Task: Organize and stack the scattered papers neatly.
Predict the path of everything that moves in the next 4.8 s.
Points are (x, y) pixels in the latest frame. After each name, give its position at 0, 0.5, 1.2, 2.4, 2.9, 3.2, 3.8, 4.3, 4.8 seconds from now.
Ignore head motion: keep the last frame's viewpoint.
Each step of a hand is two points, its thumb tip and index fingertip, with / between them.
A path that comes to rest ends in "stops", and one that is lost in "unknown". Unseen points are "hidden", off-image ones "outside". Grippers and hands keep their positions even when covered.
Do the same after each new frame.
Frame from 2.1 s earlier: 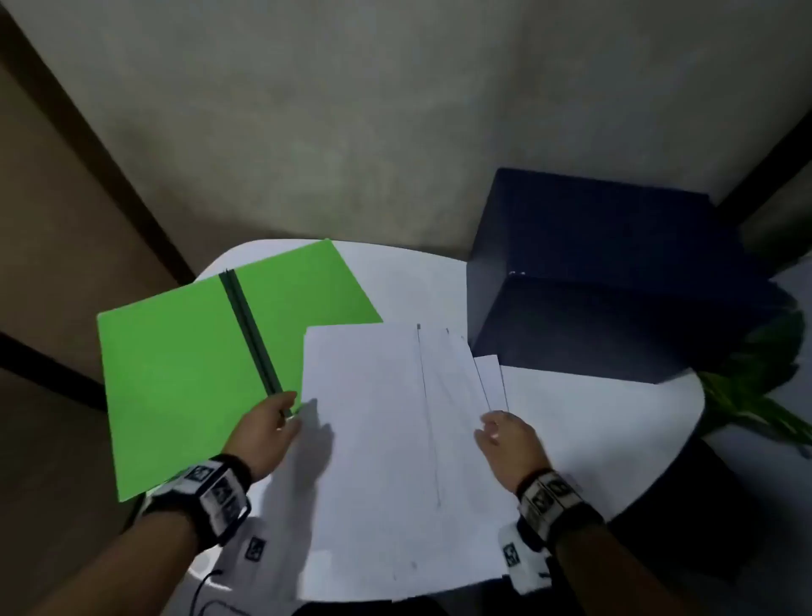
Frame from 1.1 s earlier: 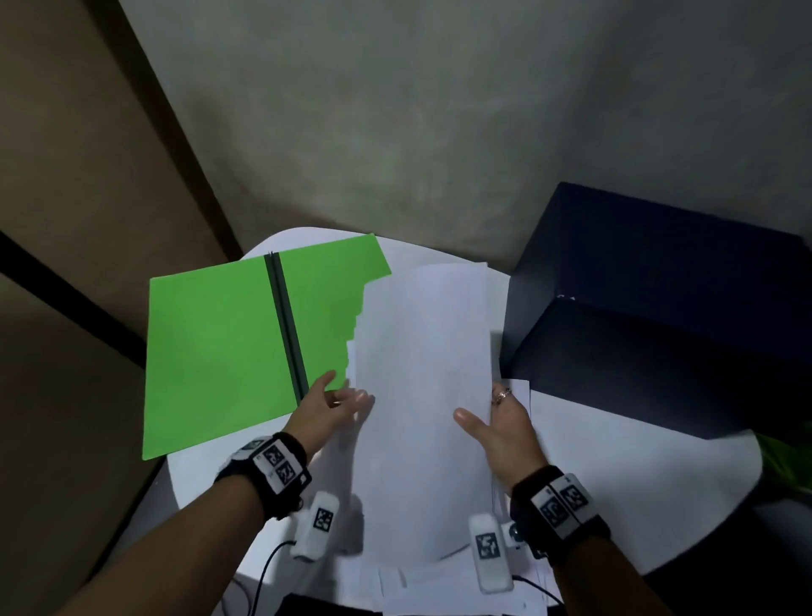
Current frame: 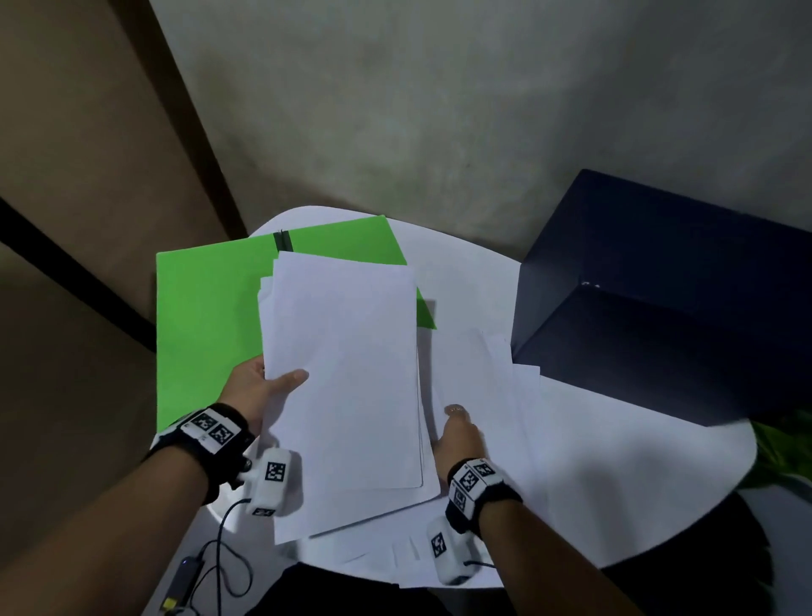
stack of white papers: (345, 387) (323, 364) (344, 369) (352, 430) (370, 434) (361, 421) (355, 414) (318, 400) (363, 421)
bunch of white sheets: (476, 413) (476, 413) (476, 413) (510, 286) hidden hidden hidden hidden hidden
few white sheets: hidden hidden hidden hidden hidden (480, 436) (476, 426) (428, 361) hidden
left hand: (304, 378)/(301, 366) (289, 361)/(275, 350) (304, 361)/(297, 343) (304, 404)/(296, 393) (316, 370)/(296, 392) (311, 412)/(285, 387) (305, 411)/(282, 384) (315, 387)/(298, 388) (313, 409)/(285, 388)
right hand: (447, 441)/(452, 411) (413, 454)/(448, 429) (470, 430)/(524, 398) (579, 308)/(591, 300) (447, 418)/(456, 400) (467, 436)/(513, 426) (492, 404)/(516, 392) (479, 342)/(497, 332) (474, 434)/(524, 420)

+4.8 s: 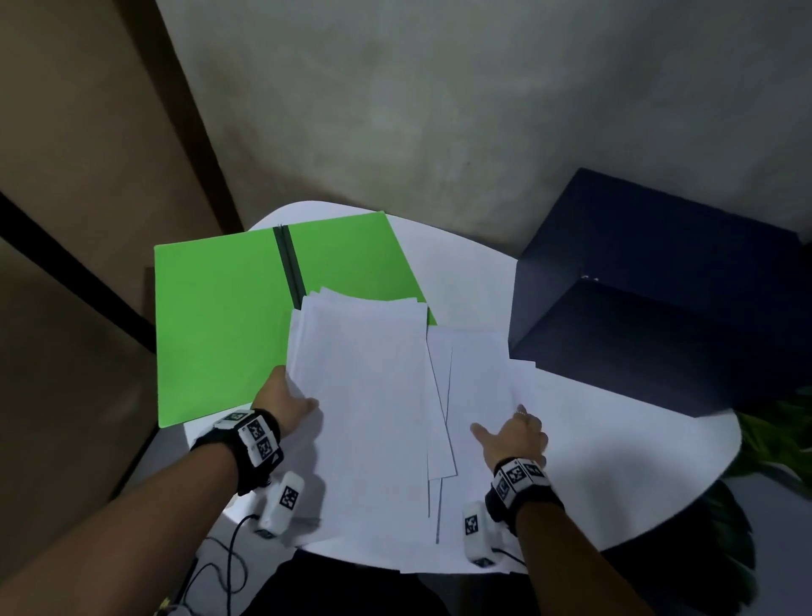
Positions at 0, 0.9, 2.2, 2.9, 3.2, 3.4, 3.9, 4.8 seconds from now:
stack of white papers: (365, 413) (360, 411) (354, 362) (391, 329) (389, 311) (349, 281) (349, 290) (359, 423)
bunch of white sheets: hidden hidden hidden hidden hidden (460, 455) (460, 455) (488, 328)
left hand: (316, 401)/(287, 381) (309, 401)/(285, 377) (301, 361)/(293, 332) (345, 347)/(338, 313) (335, 334)/(333, 327) (305, 309)/(305, 297) (307, 318)/(305, 302) (325, 400)/(290, 409)
right hand: (474, 425)/(522, 412) (521, 399)/(521, 395) (433, 395)/(469, 369) (438, 350)/(458, 330) (449, 373)/(483, 349) (506, 411)/(548, 385) (460, 435)/(522, 412) (510, 332)/(527, 314)

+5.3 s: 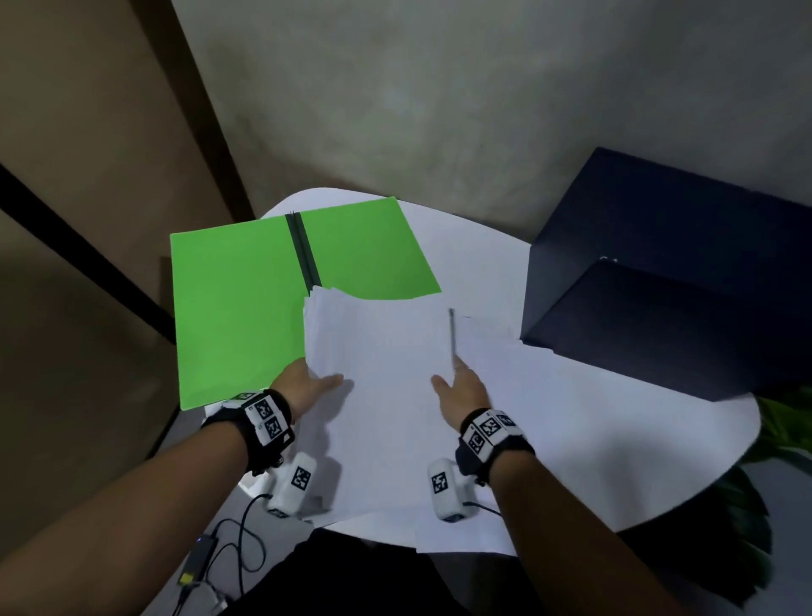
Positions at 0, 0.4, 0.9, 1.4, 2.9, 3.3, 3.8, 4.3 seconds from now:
stack of white papers: (383, 404) (370, 403) (364, 401) (360, 402) (355, 399) (364, 371) (399, 242) (385, 285)
bunch of white sheets: hidden (492, 422) (512, 370) (405, 388) hidden hidden hidden hidden
left hand: (352, 370)/(327, 375) (317, 386)/(310, 369) (311, 388)/(304, 371) (302, 332)/(294, 363) (308, 345)/(298, 369) (319, 368)/(308, 347) (323, 281)/(308, 246) (343, 290)/(337, 275)
right hand: (440, 375)/(459, 359) (508, 420)/(546, 409) (555, 355)/(570, 351) (443, 351)/(468, 344) (453, 356)/(472, 348) (424, 389)/(456, 366) (464, 287)/(484, 272) (459, 398)/(530, 398)

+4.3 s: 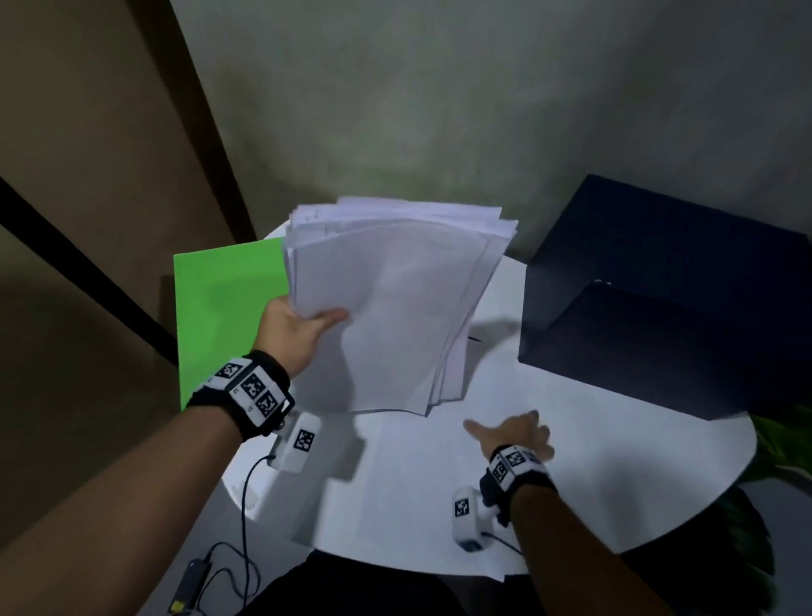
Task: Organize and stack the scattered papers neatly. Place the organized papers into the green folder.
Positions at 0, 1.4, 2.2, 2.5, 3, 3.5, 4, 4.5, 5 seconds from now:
stack of white papers: (387, 307) (388, 416) (377, 426) (382, 422) (429, 427) (430, 426) (467, 294) (455, 343) (452, 336)
white paper sheet: hidden hidden (481, 407) (502, 348) (447, 415) hidden hidden hidden hidden
left hand: (346, 312)/(340, 297) (307, 341)/(314, 375) (331, 394)/(303, 374) (332, 389)/(308, 371) (366, 380)/(371, 363) (389, 380)/(371, 372) (387, 293)/(389, 280) (403, 301)/(374, 265) (408, 303)/(373, 260)
right hand: (459, 418)/(529, 418) (462, 382)/(492, 374) (471, 421)/(505, 416) (539, 335)/(544, 333) (506, 395)/(512, 399) (477, 414)/(506, 394) (537, 332)/(537, 331) (511, 334)/(551, 295) (555, 295)/(574, 293)

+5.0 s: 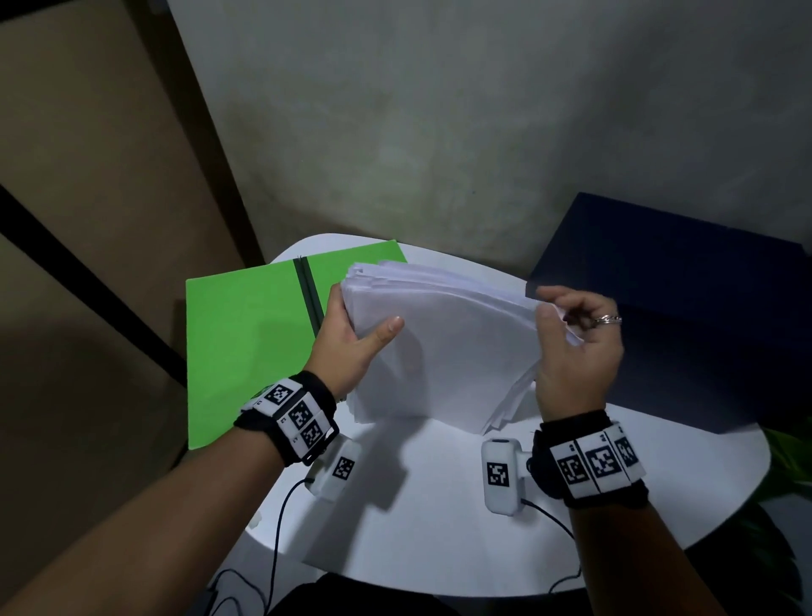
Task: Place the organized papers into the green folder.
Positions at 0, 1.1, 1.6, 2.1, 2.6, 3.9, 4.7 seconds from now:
stack of white papers: (444, 349) (444, 365) (441, 360) (442, 351) (455, 357) (453, 363) (457, 365)
left hand: (401, 318)/(369, 279) (400, 334)/(386, 304) (400, 343)/(381, 303) (387, 316)/(382, 299) (408, 274)/(384, 248) (418, 328)/(399, 294) (415, 346)/(405, 309)
right hand: (541, 307)/(557, 305) (516, 335)/(536, 316) (553, 311)/(555, 295) (479, 359)/(517, 321) (498, 364)/(523, 341) (553, 314)/(557, 308) (510, 362)/(542, 324)

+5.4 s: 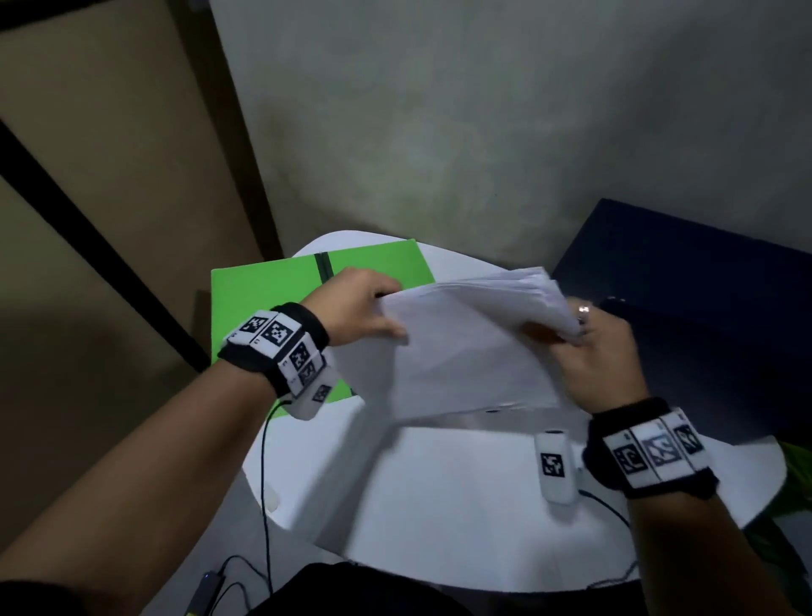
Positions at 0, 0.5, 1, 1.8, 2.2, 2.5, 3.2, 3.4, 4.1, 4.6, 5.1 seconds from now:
stack of white papers: (459, 345) (459, 359) (457, 381) (461, 386) (468, 387) (464, 381) (459, 380) (458, 379) (469, 398) (491, 360) (484, 363)
left hand: (411, 334)/(392, 316) (368, 314)/(365, 296) (375, 340)/(368, 326) (381, 368)/(374, 345) (393, 343)/(377, 330) (383, 310)/(383, 314) (396, 319)/(401, 309) (395, 315)/(401, 310) (396, 336)/(406, 330) (450, 330)/(437, 325) (432, 346)/(411, 314)
right hand: (523, 326)/(531, 328) (547, 358)/(548, 350) (534, 388)/(540, 369) (529, 411)/(544, 399) (549, 402)/(577, 386) (574, 389)/(571, 387) (554, 395)/(560, 376) (553, 395)/(560, 372) (551, 401)/(577, 370) (567, 358)/(638, 317) (525, 374)/(558, 344)

